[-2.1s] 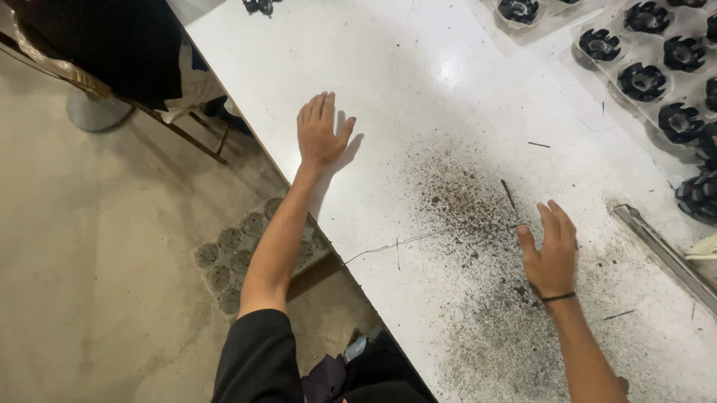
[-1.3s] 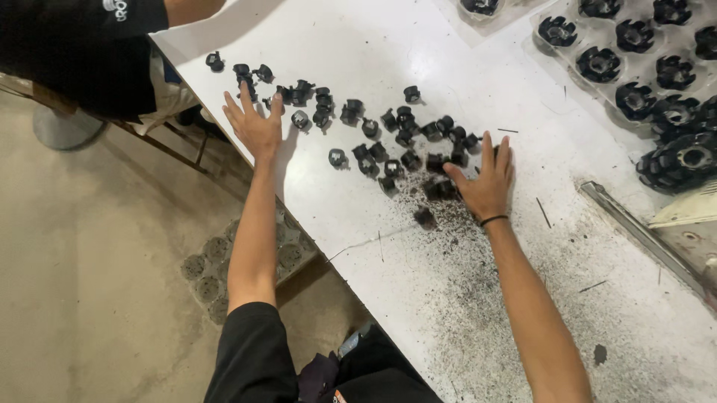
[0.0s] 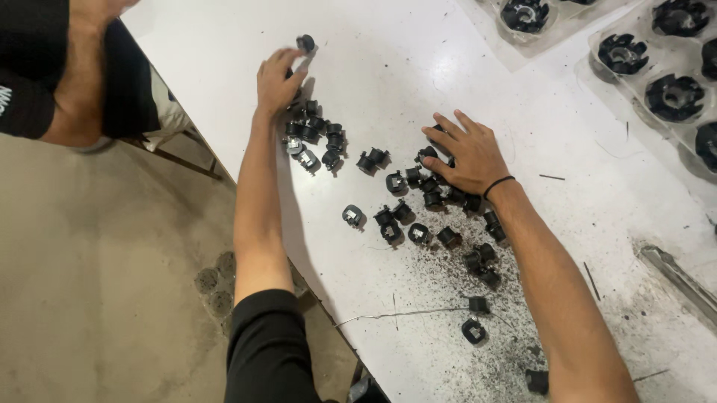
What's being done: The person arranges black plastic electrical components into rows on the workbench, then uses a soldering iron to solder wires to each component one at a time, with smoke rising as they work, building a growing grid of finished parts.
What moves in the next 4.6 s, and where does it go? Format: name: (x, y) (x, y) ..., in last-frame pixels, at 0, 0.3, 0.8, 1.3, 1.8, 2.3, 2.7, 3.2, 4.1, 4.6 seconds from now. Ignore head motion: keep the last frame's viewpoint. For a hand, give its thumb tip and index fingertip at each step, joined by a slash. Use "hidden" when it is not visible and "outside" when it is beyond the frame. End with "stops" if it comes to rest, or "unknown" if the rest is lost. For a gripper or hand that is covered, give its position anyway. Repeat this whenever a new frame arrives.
pile of black plastic components: (409, 190) (410, 194) (467, 220) (456, 234) (588, 352) outside outside outside outside outside
left hand: (318, 60)/(314, 37) (356, 102)/(356, 79) (365, 61)/(344, 23) (464, 163)/(466, 128) (622, 268)/(628, 247) (467, 367)/(488, 319) (482, 254)/(484, 218) outside (601, 380)/(631, 372) (618, 383)/(636, 384)
right hand: (421, 161)/(423, 129) (420, 169)/(421, 136) (459, 177)/(463, 144) (442, 178)/(450, 136) (603, 281)/(617, 247) outside/(499, 397) (516, 392)/(530, 363) outside outside outside

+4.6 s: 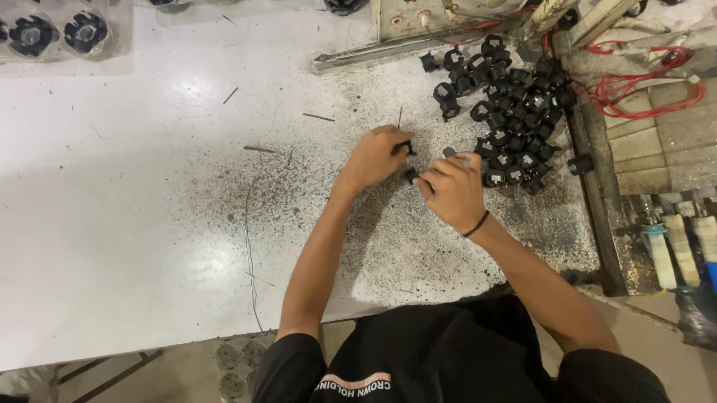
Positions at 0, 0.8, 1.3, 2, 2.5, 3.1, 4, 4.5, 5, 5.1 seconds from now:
black plastic bobbin: (412, 176) (406, 163) (406, 164) hidden hidden hidden hidden (405, 167) stops
black plastic bobbin: hidden (423, 197) (410, 181) (407, 178) hidden hidden hidden hidden (407, 182) (407, 182)
black plastic bobbin: hidden hidden hidden (436, 199) (415, 194) stops
black plastic bobbin: hidden hidden hidden hidden hidden (419, 223) (413, 211) stops
black plastic bobbin: hidden hidden hidden hidden hidden hidden hidden (454, 201) (414, 242) (414, 243)
left hand: (405, 150)/(412, 138) (405, 173)/(419, 150) (404, 173)/(420, 155) (407, 190)/(421, 160) (410, 193)/(424, 153) (408, 208)/(421, 157) (407, 223)/(428, 154) (415, 210)/(414, 185) (409, 233)/(411, 227) (410, 232)/(411, 226)
right hand: (415, 183)/(424, 184) (429, 196)/(428, 186) (413, 187)/(418, 191) (437, 208)/(442, 204) (462, 153)/(481, 149) (418, 231)/(422, 224) (417, 242)/(424, 242) (457, 208)/(459, 194) (422, 247)/(426, 245) (461, 203)/(466, 197)

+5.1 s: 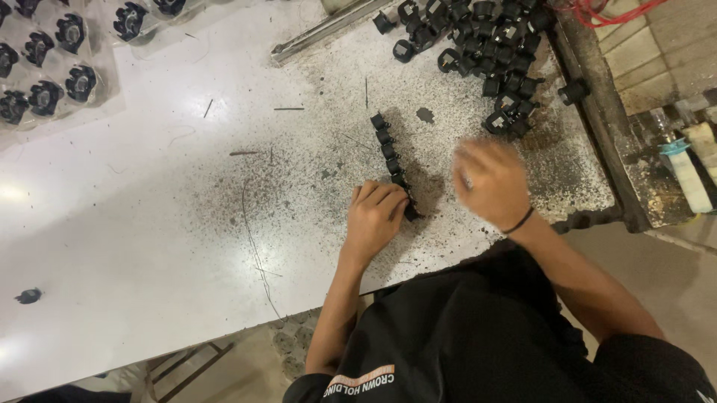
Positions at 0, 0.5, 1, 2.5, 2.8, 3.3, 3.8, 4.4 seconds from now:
black plastic bobbin: hidden (448, 172) (415, 226) (410, 215) stops
black plastic bobbin: hidden hidden hidden hidden hidden (425, 112) (400, 103) (401, 105)
black plastic bobbin: hidden hidden hidden hidden hidden hidden (422, 32) (411, 121)
left hand: (405, 201)/(403, 195) (410, 222)/(412, 211) (408, 220)/(412, 214) (380, 103)/(379, 85) (379, 104)/(378, 87) (400, 97)/(404, 80) (403, 114)/(409, 89) (404, 114)/(413, 90)
right hand: (451, 160)/(455, 153) (460, 181)/(461, 172) (425, 222)/(435, 219) (424, 86)/(409, 73) (422, 93)/(411, 79) (433, 118)/(433, 114) (415, 45)/(429, 37) (418, 119)/(424, 111)

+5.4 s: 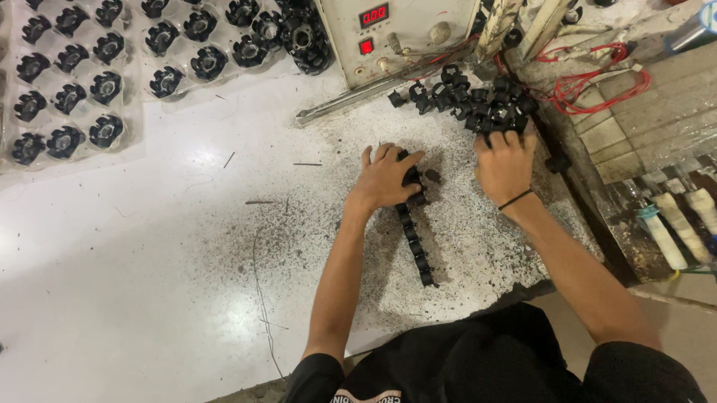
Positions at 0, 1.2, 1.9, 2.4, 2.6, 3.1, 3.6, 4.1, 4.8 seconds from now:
black plastic bobbin: hidden hidden (458, 213) (431, 227) stops
black plastic bobbin: hidden hidden hidden hidden (498, 187) (440, 238) hidden hidden (437, 242)
black plastic bobbin: hidden hidden hidden hidden hidden (513, 194) (464, 248) (437, 254) hidden
left hand: (419, 192)/(424, 153) (422, 207)/(419, 158) (428, 226)/(426, 155) (425, 226)/(427, 159) (430, 233)/(429, 158) (428, 241)/(429, 162) (433, 242)/(430, 230) (432, 245)/(434, 240) (438, 265)/(439, 260)
right hand: (487, 155)/(481, 146) (428, 220)/(438, 221) (454, 226)/(455, 208) (475, 197)/(477, 194) (498, 198)/(499, 197) (443, 243)/(442, 240) (462, 260)/(467, 243) (494, 179)/(513, 167) (451, 291)/(454, 287)

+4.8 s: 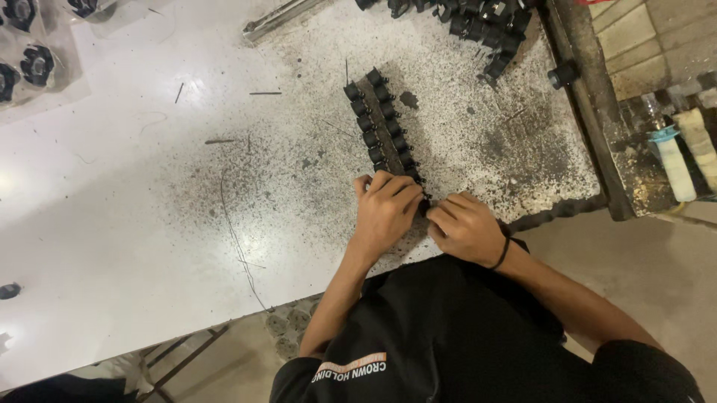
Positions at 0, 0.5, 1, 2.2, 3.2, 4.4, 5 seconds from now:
black plastic bobbin: hidden hidden hidden (434, 66) (408, 79) stops
black plastic bobbin: hidden hidden hidden hidden (429, 104) (408, 96) (411, 97)
black plastic bobbin: hidden hidden hidden hidden hidden (469, 60) (453, 80)
left hand: (418, 198)/(418, 193) (420, 198)/(420, 191) (418, 198)/(420, 192) (398, 75)/(399, 52) (413, 91)/(420, 59) (416, 109)/(423, 63) (422, 129)/(421, 63)
right hand: (431, 224)/(433, 221) (432, 217)/(435, 209) (523, 86)/(498, 60) (451, 70)/(445, 54) (439, 114)/(449, 106) (434, 129)/(433, 119) (455, 93)/(455, 71)

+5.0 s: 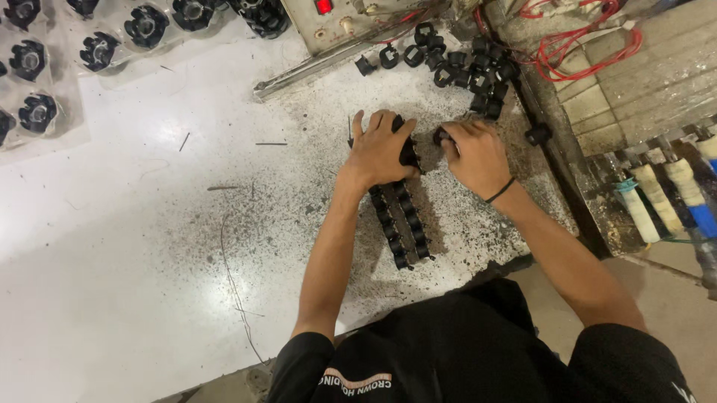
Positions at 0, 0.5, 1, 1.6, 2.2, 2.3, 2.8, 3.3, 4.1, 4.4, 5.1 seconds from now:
black plastic bobbin: (441, 137) (425, 185) (419, 180) (423, 181) stops
black plastic bobbin: hidden hidden (438, 88) (431, 193) hidden hidden hidden (433, 197) stops
black plastic bobbin: hidden hidden hidden hidden (455, 176) (442, 214) (431, 210) hidden hidden hidden (429, 214)
black plastic bobbin: hidden hidden hidden hidden (488, 110) (488, 110) (483, 113) (478, 116) (439, 233) (437, 229) hidden
black plastic bobbin: (539, 134) (539, 134) (539, 134) (539, 134) (539, 134) (539, 134) (539, 134) (539, 134) (539, 134) (511, 168) (447, 246)
left hand: (416, 179)/(413, 122) (417, 180)/(413, 126) (419, 182)/(412, 118) (417, 190)/(406, 119) (423, 197)/(421, 186) (423, 200)/(423, 196) (423, 202)/(424, 199) (430, 218)/(431, 209) (431, 218)/(431, 214) (429, 217)/(430, 213) (436, 237)/(435, 234)
right hand: (444, 148)/(443, 130) (428, 193)/(435, 193) (439, 102)/(440, 94) (429, 196)/(440, 196) (455, 183)/(458, 177) (445, 224)/(447, 216) (469, 114)/(487, 114) (466, 124)/(477, 122) (442, 243)/(450, 241) (510, 149)/(529, 141) (452, 260)/(449, 249)

